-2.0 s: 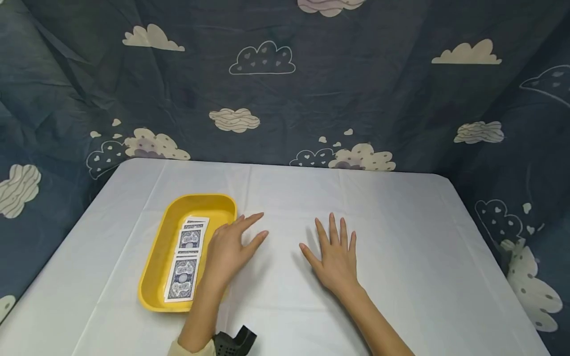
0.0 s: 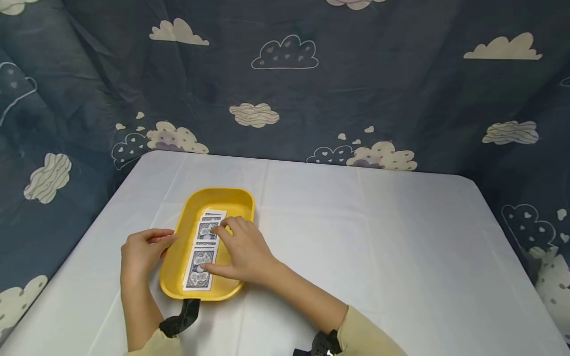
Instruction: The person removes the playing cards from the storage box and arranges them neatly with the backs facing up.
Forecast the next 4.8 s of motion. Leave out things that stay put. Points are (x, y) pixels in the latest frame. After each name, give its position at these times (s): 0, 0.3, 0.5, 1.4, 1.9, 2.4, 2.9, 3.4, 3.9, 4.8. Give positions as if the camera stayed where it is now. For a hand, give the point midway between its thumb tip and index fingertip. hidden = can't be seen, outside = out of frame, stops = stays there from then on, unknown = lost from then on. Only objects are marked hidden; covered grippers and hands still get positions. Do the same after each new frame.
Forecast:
blue-backed playing card: (199, 269) (199, 269) (198, 268) (196, 268) (201, 252) (268, 213) (274, 226) stops
right hand: (218, 248) (209, 263) (208, 266) (207, 265) (208, 251) (274, 214) (280, 224) (276, 223) (266, 208) (210, 258)

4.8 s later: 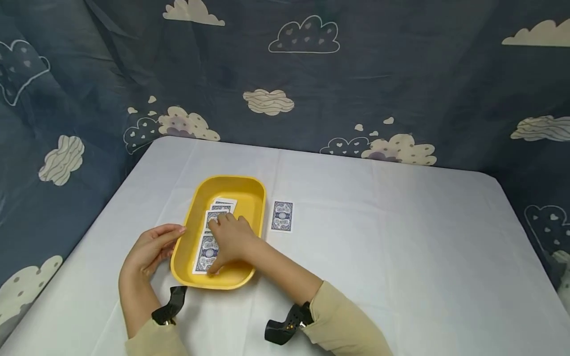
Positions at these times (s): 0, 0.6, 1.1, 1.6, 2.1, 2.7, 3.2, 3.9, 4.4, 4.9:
blue-backed playing card: (208, 254) (207, 255) (218, 231) (280, 199) (310, 218) stops
right hand: (220, 248) (218, 252) (228, 230) (289, 200) (317, 218) (315, 217) (282, 206) (215, 252) (218, 250) (217, 241)

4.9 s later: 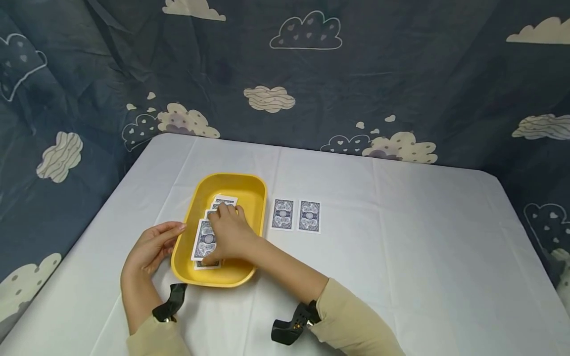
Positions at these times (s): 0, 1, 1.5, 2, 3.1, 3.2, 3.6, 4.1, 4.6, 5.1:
blue-backed playing card: (207, 240) (306, 196) (338, 219) stops
blue-backed playing card: (208, 257) (208, 257) (208, 257) (208, 257) (208, 257) (208, 257) (210, 252) (209, 253) (210, 256) (222, 225)
right hand: (217, 239) (312, 197) (343, 218) (333, 211) (225, 243) (223, 246) (221, 246) (218, 251) (220, 255) (233, 226)

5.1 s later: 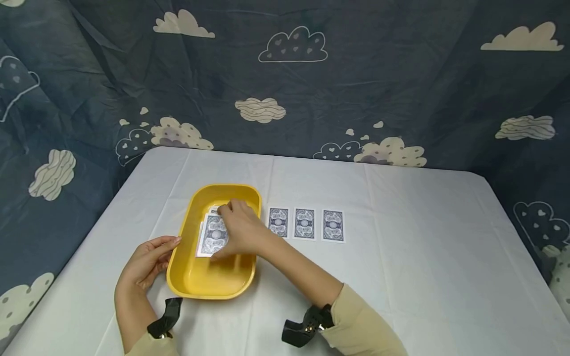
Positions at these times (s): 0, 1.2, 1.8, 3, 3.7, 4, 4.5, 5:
blue-backed playing card: (216, 234) (357, 221) (361, 227) stops
right hand: (227, 235) (364, 220) (366, 229) (231, 230) (214, 242) (215, 244) (216, 243) (216, 237)

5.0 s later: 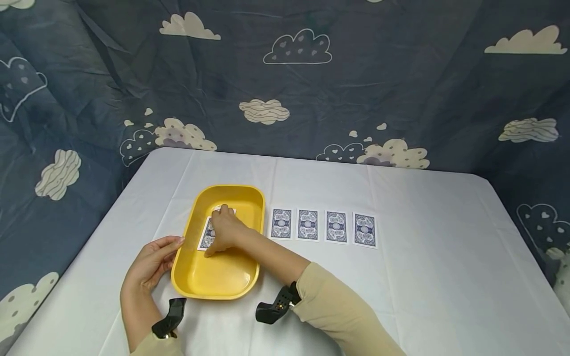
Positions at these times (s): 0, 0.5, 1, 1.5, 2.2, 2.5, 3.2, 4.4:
blue-backed playing card: (212, 233) (212, 236) (212, 235) (223, 223) (348, 214) (387, 226) (395, 233) (395, 235)
right hand: (219, 237) (220, 238) (218, 240) (231, 221) (349, 215) (386, 227) (394, 234) (237, 221)

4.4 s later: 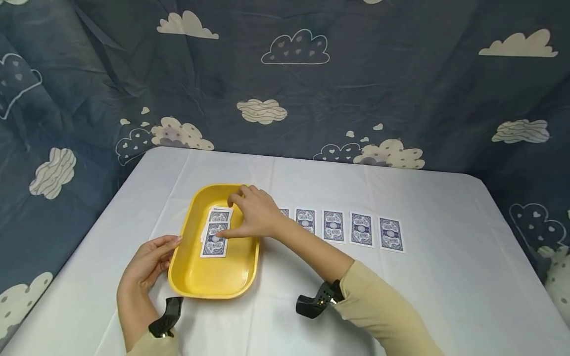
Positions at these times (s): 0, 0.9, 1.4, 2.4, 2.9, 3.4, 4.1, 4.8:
blue-backed playing card: (215, 240) (210, 237) (223, 217) (280, 260) (276, 268) stops
blue-backed playing card: (218, 220) (218, 220) (218, 220) (218, 220) (218, 220) (218, 220) (218, 220) (208, 225)
right hand: (235, 220) (223, 238) (235, 217) (290, 259) (285, 267) (273, 236) (214, 218) (223, 230)

